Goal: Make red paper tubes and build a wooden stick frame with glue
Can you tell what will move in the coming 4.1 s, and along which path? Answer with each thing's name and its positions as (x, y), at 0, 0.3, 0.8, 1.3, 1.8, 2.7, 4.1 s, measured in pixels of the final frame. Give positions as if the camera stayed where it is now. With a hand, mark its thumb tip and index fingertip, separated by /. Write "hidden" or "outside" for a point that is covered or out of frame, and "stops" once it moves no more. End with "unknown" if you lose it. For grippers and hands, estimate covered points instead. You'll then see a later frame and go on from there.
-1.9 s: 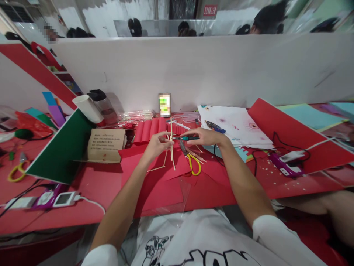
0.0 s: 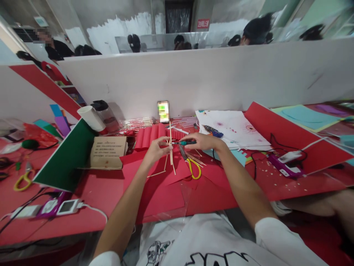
teal-handled cutting pliers: (184, 143) (187, 141) (182, 152) (179, 152) (179, 152) (179, 150) (182, 149)
left hand: (175, 148)/(171, 139) (168, 149)/(167, 142) (172, 154)/(177, 142) (168, 154)/(176, 142) (167, 153)/(176, 141) (167, 151)/(176, 139) (170, 151)/(176, 143)
right hand: (185, 147)/(179, 143) (187, 146)/(181, 141) (179, 155)/(178, 152) (176, 155)/(178, 153) (176, 155)/(178, 153) (176, 153)/(178, 149) (176, 154)/(179, 147)

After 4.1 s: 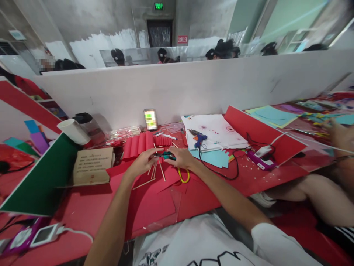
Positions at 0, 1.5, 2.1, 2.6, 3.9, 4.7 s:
teal-handled cutting pliers: (166, 156) (176, 153) (181, 154) stops
short wooden stick: (152, 172) (152, 172) (152, 172) (154, 173) (159, 167) (159, 162)
left hand: (158, 159)/(163, 150) (155, 159)/(151, 161) (156, 165)/(153, 166) (157, 167)/(155, 170) (160, 162)/(160, 162) (158, 166)/(158, 166)
right hand: (165, 160)/(167, 154) (174, 155)/(177, 149) (162, 164)/(156, 158) (165, 161)/(164, 161) (165, 159)/(164, 156) (165, 155)/(164, 150)

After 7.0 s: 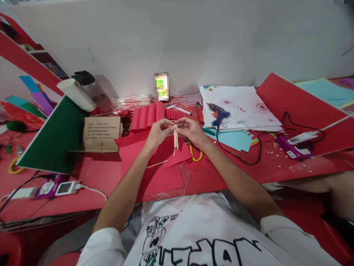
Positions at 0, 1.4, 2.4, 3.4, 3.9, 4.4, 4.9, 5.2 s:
thin wooden stick: (157, 164) (157, 164) (157, 164) (175, 136) stops
left hand: (177, 128)/(174, 126) (177, 129)/(174, 128) (162, 143)/(164, 142) (179, 131)/(174, 131) stops

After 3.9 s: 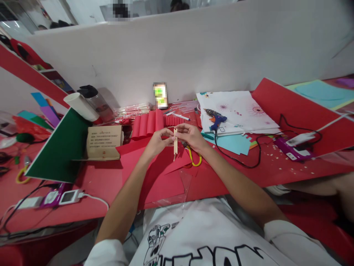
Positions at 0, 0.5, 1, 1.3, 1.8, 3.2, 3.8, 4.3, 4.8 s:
short wooden stick: hidden hidden hidden hidden (155, 145) (171, 147) stops
left hand: (178, 138)/(174, 137) (178, 138)/(173, 137) (178, 138)/(173, 138) (179, 139)/(173, 138) (159, 142)/(158, 141) (177, 142)/(172, 141) stops

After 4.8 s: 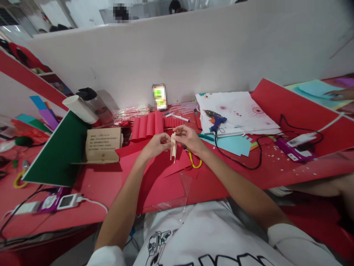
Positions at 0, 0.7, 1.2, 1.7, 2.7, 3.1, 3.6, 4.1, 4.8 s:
teal-handled cutting pliers: (205, 138) (205, 138) (191, 134) (188, 132) (178, 132) stops
short wooden stick: (171, 149) (160, 147) (156, 134) (162, 128) (166, 130) stops
pair of short wooden sticks: hidden (168, 155) (160, 159) stops
left hand: (176, 145)/(171, 143) (160, 143)/(159, 143) (156, 131)/(154, 133) (160, 132)/(162, 132) (166, 134)/(171, 128) (165, 134)/(171, 129) (165, 135)/(171, 129) (164, 137)/(171, 130) (166, 134)/(169, 134)
right hand: (172, 137)/(174, 131) (167, 147)/(165, 141) (186, 139)/(190, 128) (188, 139)/(190, 130) (175, 136)/(172, 131) (176, 136)/(172, 130) (176, 136)/(171, 130) (176, 137)/(171, 129) (174, 138)/(172, 134)

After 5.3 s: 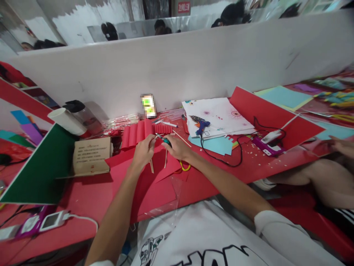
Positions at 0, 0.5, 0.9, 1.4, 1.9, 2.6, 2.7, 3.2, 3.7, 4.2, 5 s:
teal-handled cutting pliers: (165, 140) (179, 128) (180, 140) (181, 146) stops
short wooden stick: (155, 137) (159, 136) (147, 142) (145, 155) (148, 146) (156, 148) (157, 148) (158, 150) (159, 150) (162, 146) (164, 144)
pair of short wooden sticks: (152, 166) (152, 166) (152, 166) (152, 166) (152, 166) (152, 166) (152, 166) (152, 166) (152, 166) (150, 166) (152, 159)
left hand: (155, 141)/(158, 141) (156, 141)/(159, 136) (152, 141)/(152, 144) (144, 156)/(146, 151) (152, 152)/(152, 152) (157, 142)/(155, 136) (158, 143)/(156, 137) (159, 144)/(158, 139) (159, 144)/(157, 142) (154, 160)/(151, 163) (156, 156)/(155, 157)
right hand: (162, 143)/(162, 141) (176, 133)/(174, 127) (178, 145)/(181, 136) (163, 151)/(161, 148) (155, 156)/(154, 149) (157, 156)/(158, 152) (156, 154)/(158, 153) (157, 154)/(160, 156) (156, 154)/(160, 154) (159, 148)/(163, 149) (161, 146)/(164, 145)

